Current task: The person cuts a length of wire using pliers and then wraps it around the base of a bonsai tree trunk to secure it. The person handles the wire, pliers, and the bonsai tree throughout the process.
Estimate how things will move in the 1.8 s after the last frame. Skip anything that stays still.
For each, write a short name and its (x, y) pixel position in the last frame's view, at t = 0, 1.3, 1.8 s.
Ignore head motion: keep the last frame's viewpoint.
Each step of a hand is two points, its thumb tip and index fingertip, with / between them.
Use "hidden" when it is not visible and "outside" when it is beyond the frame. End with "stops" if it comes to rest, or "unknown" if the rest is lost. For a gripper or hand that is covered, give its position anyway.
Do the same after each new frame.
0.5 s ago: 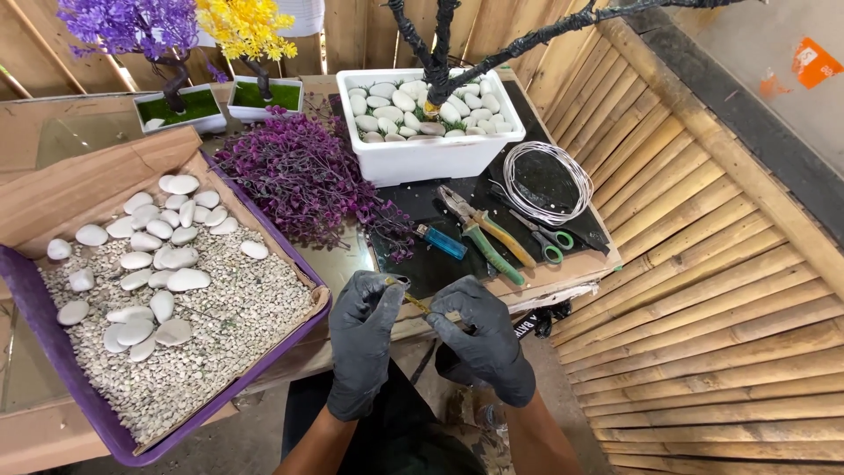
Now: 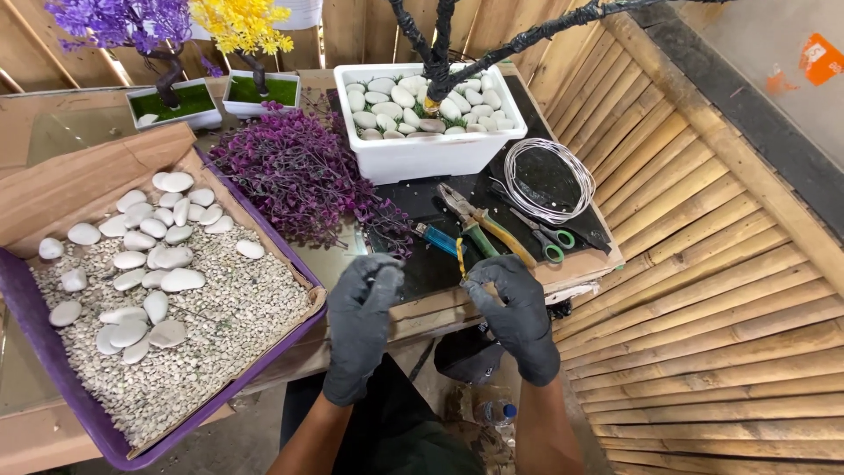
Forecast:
short yellowish wire piece: (460, 257) (487, 198) (486, 192)
left hand: (398, 268)/(400, 260) (402, 302)/(403, 264) (379, 269)/(380, 227)
right hand: (465, 283)/(467, 278) (498, 202)/(497, 194) (432, 241)/(429, 213)

